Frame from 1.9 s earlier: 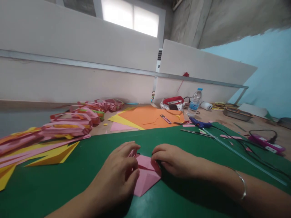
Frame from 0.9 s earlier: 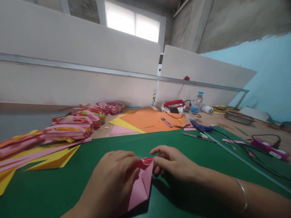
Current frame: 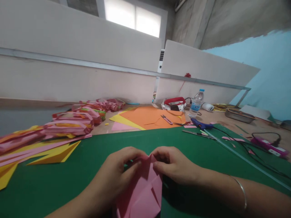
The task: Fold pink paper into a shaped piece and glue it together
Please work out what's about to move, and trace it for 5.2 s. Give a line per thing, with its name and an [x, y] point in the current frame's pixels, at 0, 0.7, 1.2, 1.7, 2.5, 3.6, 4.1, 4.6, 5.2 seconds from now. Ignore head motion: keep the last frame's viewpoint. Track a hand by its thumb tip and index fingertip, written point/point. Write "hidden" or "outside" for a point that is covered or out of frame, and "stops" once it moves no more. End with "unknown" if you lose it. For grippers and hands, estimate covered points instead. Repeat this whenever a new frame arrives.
folded pink paper: [143, 189] [144, 191] [144, 190] [148, 191] [156, 197] [155, 199] [152, 201] [153, 200] [154, 198]
left hand: [144, 162]/[148, 162] [143, 163]/[146, 169] [129, 175]/[138, 170] [132, 180]/[146, 173] [140, 184]/[144, 189] [146, 188]/[144, 195] [158, 186]/[162, 181] [153, 189]/[151, 194] [153, 181]/[151, 185]
right hand: [156, 168]/[149, 165] [160, 164]/[151, 167] [161, 167]/[153, 170] [157, 166]/[152, 171] [157, 186]/[159, 185] [152, 187]/[158, 191] [161, 183]/[159, 186] [162, 187]/[159, 190] [165, 181]/[163, 187]

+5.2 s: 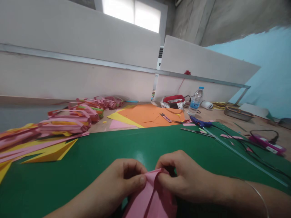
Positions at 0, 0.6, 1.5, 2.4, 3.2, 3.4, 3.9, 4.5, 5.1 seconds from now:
folded pink paper: [151, 196] [156, 205] [152, 185] [153, 189] [150, 194] [152, 191] [152, 195] [150, 197] [155, 196]
left hand: [150, 179]/[148, 183] [155, 182]/[154, 200] [151, 161]/[154, 168] [148, 168]/[147, 156] [147, 169]/[145, 171] [143, 171]/[146, 172] [149, 173]/[146, 169] [151, 176]/[147, 178] [147, 185]/[150, 181]
right hand: [162, 179]/[161, 185] [155, 184]/[159, 191] [155, 157]/[151, 154] [160, 160]/[158, 163] [162, 171]/[152, 171] [161, 161]/[156, 166] [165, 176]/[151, 179] [164, 179]/[155, 178] [161, 174]/[158, 174]

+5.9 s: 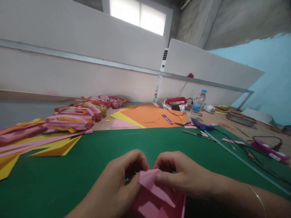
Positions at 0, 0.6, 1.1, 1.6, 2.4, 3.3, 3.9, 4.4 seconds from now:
folded pink paper: [156, 196] [155, 190] [150, 194] [143, 197] [152, 198] [151, 201] [151, 198] [147, 173]
left hand: [148, 176]/[146, 177] [143, 180]/[144, 173] [146, 172]/[142, 168] [141, 171]/[146, 178] [153, 176]/[150, 173] [154, 170]/[150, 180] [152, 158]/[149, 153] [145, 149]/[149, 160]
right hand: [156, 181]/[156, 180] [159, 169]/[155, 162] [157, 192]/[151, 174] [156, 193]/[157, 183] [154, 181]/[156, 177] [154, 184]/[157, 183] [151, 184]/[159, 188] [153, 159]/[154, 161]

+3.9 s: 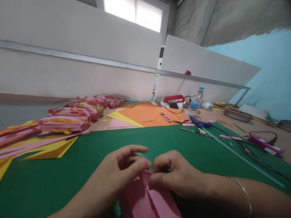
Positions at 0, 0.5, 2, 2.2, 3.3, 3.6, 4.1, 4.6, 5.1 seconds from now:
folded pink paper: [148, 197] [144, 173] [144, 153] [144, 150] [117, 158] [114, 157] [110, 168] [115, 176] [115, 177]
blue hot glue gun: [200, 123] [200, 123] [200, 123] [200, 123] hidden hidden [178, 113] [162, 160] [155, 162]
left hand: [148, 158]/[146, 153] [142, 149]/[146, 160] [134, 142]/[132, 146] [141, 143]/[134, 143] [111, 149]/[109, 141] [109, 147]/[106, 139] [108, 155]/[108, 141] [115, 163]/[115, 143] [113, 165]/[118, 148]
right hand: [148, 183]/[157, 188] [150, 158]/[151, 161] [155, 139]/[159, 142] [156, 139]/[158, 139] unknown

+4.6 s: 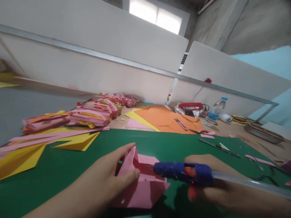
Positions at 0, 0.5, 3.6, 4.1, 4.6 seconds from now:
blue hot glue gun: [186, 173] [175, 173] [193, 161] [197, 143] [197, 147]
left hand: [143, 168]/[137, 145] [143, 170]/[141, 150] unknown
right hand: [189, 194]/[194, 191] [180, 194]/[186, 190] [192, 183]/[195, 177] [188, 159]/[179, 151] [189, 165]/[182, 160]

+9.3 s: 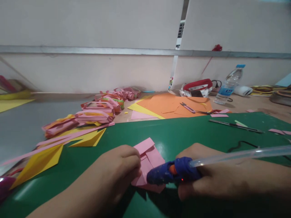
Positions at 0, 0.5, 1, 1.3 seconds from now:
blue hot glue gun: [175, 172] [178, 173] [178, 173] [176, 180]
right hand: [186, 202]/[173, 192] [189, 207]/[184, 193] [188, 206]/[175, 191] [182, 209]/[180, 197]

